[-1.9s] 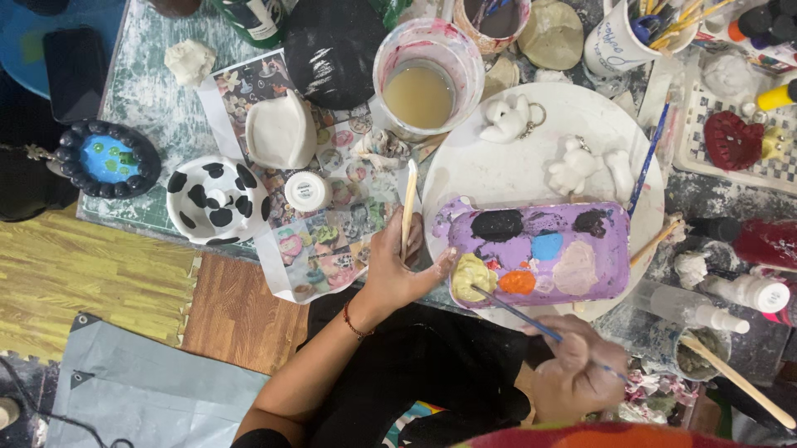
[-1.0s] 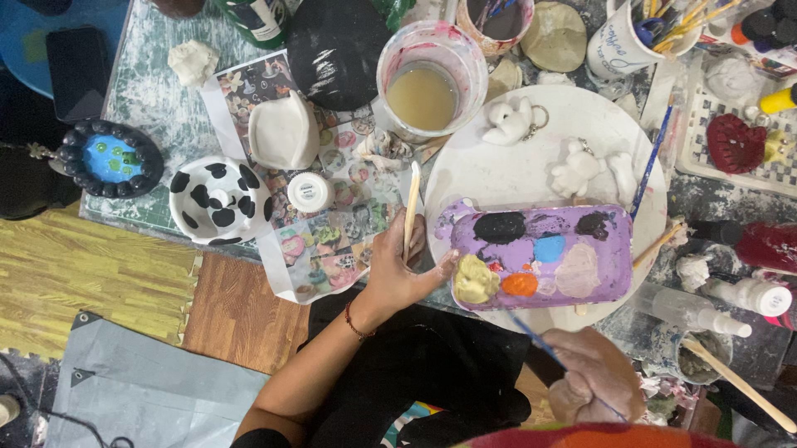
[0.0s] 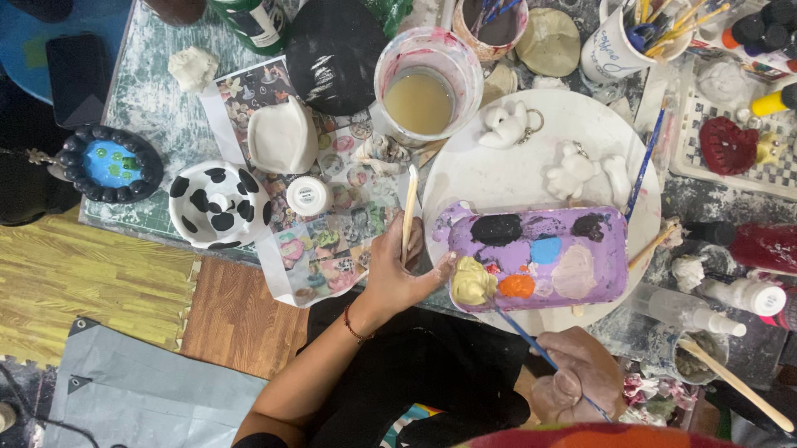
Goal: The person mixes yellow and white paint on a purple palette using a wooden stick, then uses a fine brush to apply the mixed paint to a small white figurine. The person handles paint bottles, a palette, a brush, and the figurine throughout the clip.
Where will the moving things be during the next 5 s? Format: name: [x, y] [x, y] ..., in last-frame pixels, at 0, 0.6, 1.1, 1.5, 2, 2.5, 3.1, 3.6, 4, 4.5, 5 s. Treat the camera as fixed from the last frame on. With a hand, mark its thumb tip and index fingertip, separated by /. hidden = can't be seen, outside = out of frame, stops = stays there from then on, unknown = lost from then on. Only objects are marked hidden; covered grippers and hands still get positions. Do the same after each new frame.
thin blue paintbrush: [548, 358] [562, 353] [562, 355] [553, 349] [552, 351] [546, 338] [552, 340] [548, 350] [541, 343] [548, 344] [541, 348]
right hand: [536, 371]/[539, 344] [560, 339]/[562, 328] [546, 364]/[547, 357] [547, 358]/[547, 351] [553, 356]/[560, 350] [562, 388]/[538, 352] [545, 354]/[546, 342] [539, 346]/[538, 343] [530, 330]/[524, 323] [540, 351]/[530, 349] [554, 379]/[531, 345]

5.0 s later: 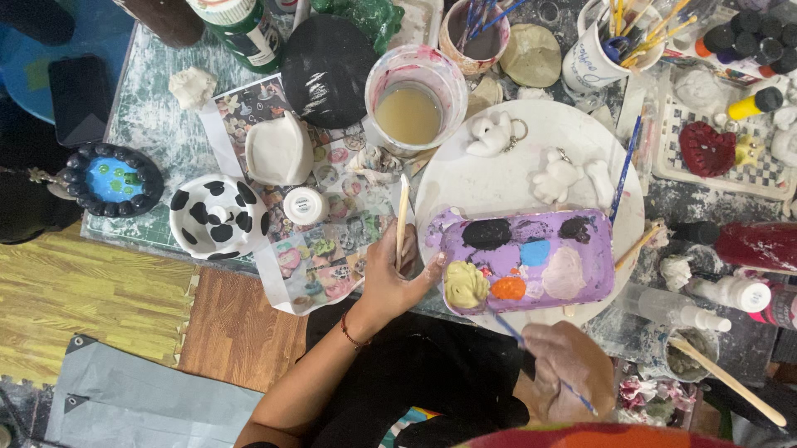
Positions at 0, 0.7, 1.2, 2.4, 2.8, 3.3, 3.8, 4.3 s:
thin blue paintbrush: [536, 353] [532, 346] [545, 359] [541, 357] [552, 355] [550, 359] [551, 360] [527, 367]
right hand: [548, 384]/[526, 351] [529, 344]/[519, 349] [519, 349]/[519, 343] [529, 352]/[532, 347] [557, 373]/[554, 341] [569, 404]/[553, 386] [552, 394]/[541, 354] [528, 379]/[522, 355]

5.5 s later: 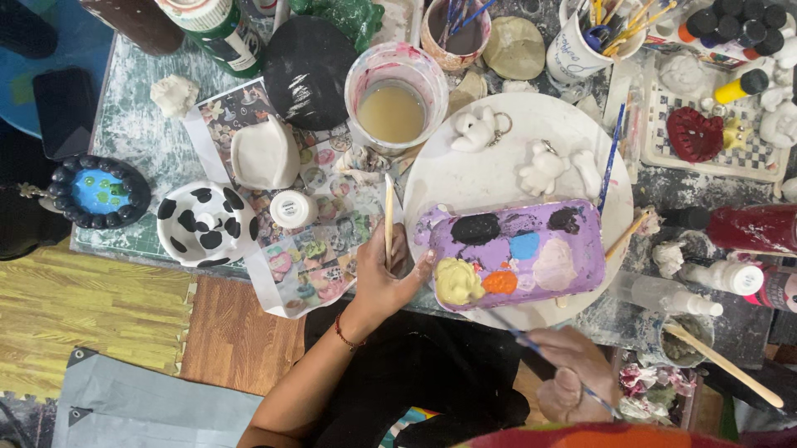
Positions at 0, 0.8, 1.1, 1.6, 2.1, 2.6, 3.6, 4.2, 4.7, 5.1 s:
thin blue paintbrush: [548, 357] [524, 342] [523, 352] [555, 368] [540, 357] [538, 367] [529, 380] [531, 381] [530, 380] [550, 382]
wooden mixing stick: [389, 221] [409, 243] [425, 266] [438, 309] [442, 307] [443, 309] [448, 311] [446, 309] [448, 312] [442, 309]
purple paint palette: [517, 254] [528, 261] [532, 268] [535, 259] stops
left hand: [433, 257]/[402, 251] [397, 269]/[386, 280] [411, 292]/[403, 296] [423, 335]/[419, 321] [424, 331]/[425, 309] [424, 334]/[433, 308] [423, 335]/[436, 305] [415, 330]/[434, 306] [409, 329]/[433, 311] [409, 328]/[436, 304]
right hand: [547, 362]/[540, 344] [535, 348]/[531, 336] [500, 401]/[506, 355] [535, 396]/[538, 367] [562, 373]/[568, 351] [537, 402]/[546, 368] [551, 424]/[545, 404] [546, 414]/[543, 389] [548, 387]/[536, 393] [553, 390]/[526, 369]

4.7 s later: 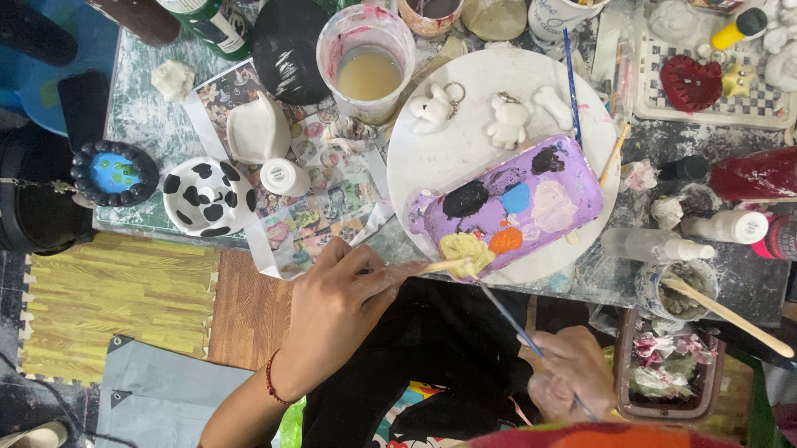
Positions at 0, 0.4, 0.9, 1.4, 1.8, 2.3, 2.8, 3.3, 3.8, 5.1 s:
thin blue paintbrush: [533, 346] [554, 347] [550, 333] [535, 327] [533, 334] [550, 338] [538, 341] [541, 328] [543, 338] [534, 326]
wooden mixing stick: [431, 269] [425, 265] [423, 252] [429, 254] [430, 254] [432, 256] [425, 267] [424, 269] [421, 269] [419, 191]
left hand: [395, 288]/[415, 267] [394, 286]/[417, 260] [400, 273]/[394, 264] [409, 269]/[406, 261] [410, 271]/[409, 265] [415, 272]/[410, 264] [417, 282]/[405, 271] [415, 285]/[401, 277] [412, 286]/[401, 275] [425, 231]/[406, 198]
right hand: [551, 352]/[539, 358] [557, 353]/[530, 336] [552, 349]/[551, 326] [542, 347]/[539, 322] [545, 357]/[539, 334] [555, 329]/[554, 315] [537, 379]/[532, 358] [536, 339]/[551, 318] [528, 352]/[539, 331] [530, 331]/[534, 319]

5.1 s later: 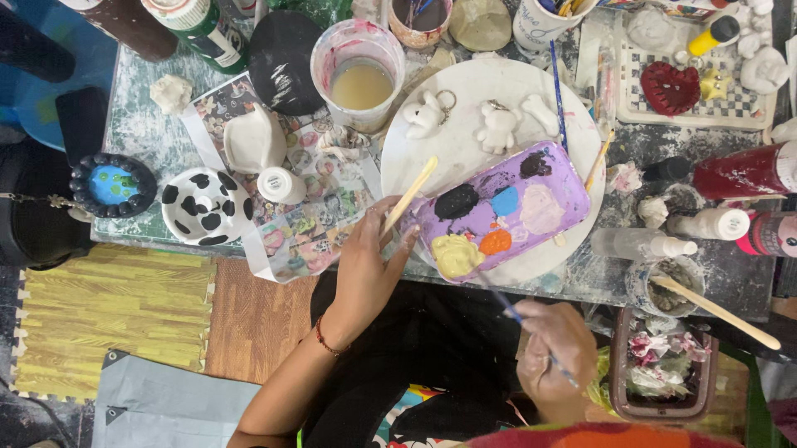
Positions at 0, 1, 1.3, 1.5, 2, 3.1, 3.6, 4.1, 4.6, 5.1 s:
wooden mixing stick: [408, 197] [412, 202] [412, 201] [413, 202] [415, 204] [419, 210] stops
left hand: [416, 234]/[396, 203] [419, 239]/[404, 211] [419, 240]/[405, 210] [420, 240]/[406, 211] [422, 241]/[406, 213] [426, 242]/[408, 231] stops
right hand: [520, 329]/[523, 317] [522, 332]/[520, 324] [514, 331]/[521, 321] [518, 325]/[526, 321] [516, 327]/[519, 335] [534, 324]/[534, 320] [533, 334]/[536, 322] [514, 363]/[506, 341] [530, 325]/[531, 324] [523, 328]/[527, 317]

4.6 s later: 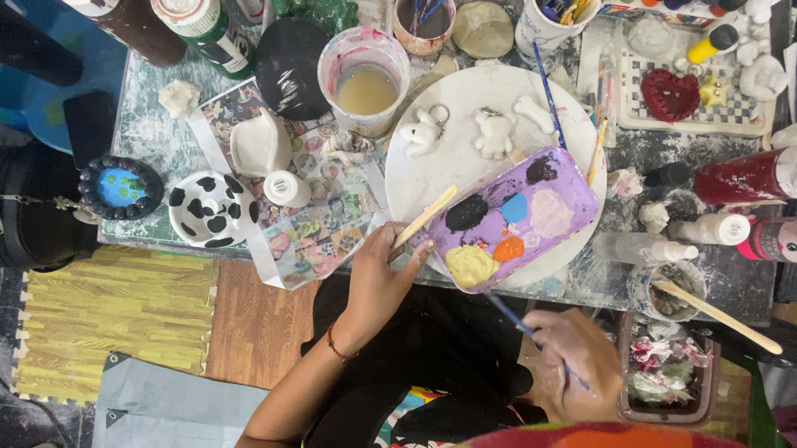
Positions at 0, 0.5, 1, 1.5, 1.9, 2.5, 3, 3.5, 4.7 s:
thin blue paintbrush: [534, 337] [521, 327] [530, 336] [545, 336] [533, 332] [543, 319] [544, 320] [559, 322] [551, 325]
wooden mixing stick: [425, 217] [425, 216] [423, 217] [425, 216] [423, 216] [421, 218] [420, 217] [411, 209] [423, 176]
left hand: [431, 246]/[414, 237] [431, 247]/[413, 238] [431, 246]/[412, 237] [431, 245]/[413, 238] [430, 248]/[414, 237] [429, 247]/[414, 239] [429, 246]/[410, 238] [392, 235]/[395, 229] [380, 209]/[366, 182]
right hand: [533, 330]/[534, 329] [525, 332]/[529, 322] [535, 337]/[533, 329] [546, 339]/[540, 317] [563, 355]/[535, 327] [557, 325]/[556, 317] [556, 327]/[557, 317] [573, 331]/[568, 315] [542, 353]/[564, 324]

